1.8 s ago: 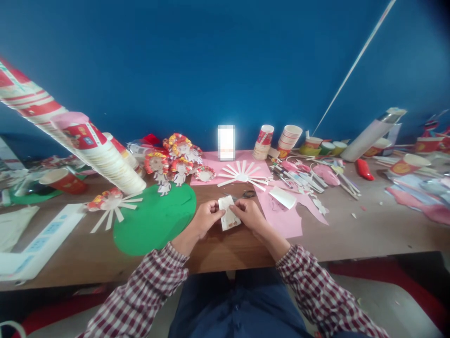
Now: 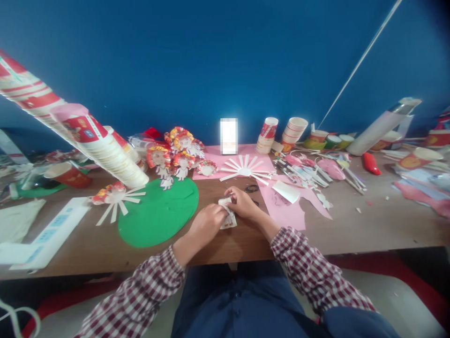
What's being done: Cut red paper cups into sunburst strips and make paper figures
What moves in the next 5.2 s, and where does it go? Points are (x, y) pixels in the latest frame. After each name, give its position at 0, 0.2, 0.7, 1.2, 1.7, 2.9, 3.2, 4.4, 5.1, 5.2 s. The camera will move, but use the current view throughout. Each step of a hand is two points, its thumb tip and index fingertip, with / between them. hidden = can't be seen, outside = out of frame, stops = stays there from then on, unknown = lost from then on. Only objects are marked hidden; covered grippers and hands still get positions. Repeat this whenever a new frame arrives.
black and gray pen: hidden hidden hidden hidden hidden (274, 157) (244, 186) (247, 194) (242, 192) (241, 193)
right hand: (228, 205)/(225, 196) (228, 204)/(225, 196) (232, 200)/(227, 195) (234, 210)/(233, 215) (233, 211)/(232, 213) (276, 169)/(271, 167) (246, 186)/(240, 184) (236, 197)/(237, 200) (232, 195)/(233, 199) (232, 195)/(233, 199)

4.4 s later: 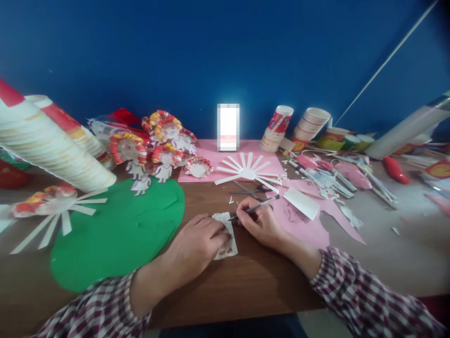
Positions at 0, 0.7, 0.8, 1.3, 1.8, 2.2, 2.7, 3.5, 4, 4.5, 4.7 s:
black and gray pen: (255, 207) (247, 205) (246, 206) stops

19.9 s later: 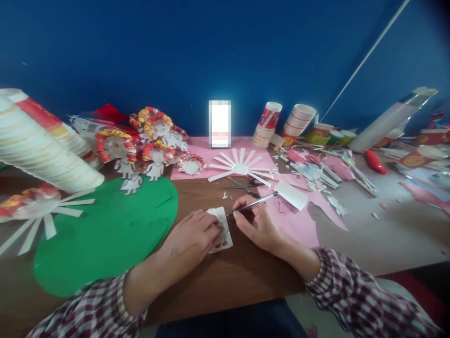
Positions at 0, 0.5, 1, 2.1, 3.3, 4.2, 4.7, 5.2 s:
black and gray pen: (252, 204) (243, 210) stops
right hand: (236, 213)/(236, 212) (230, 218)/(230, 218) stops

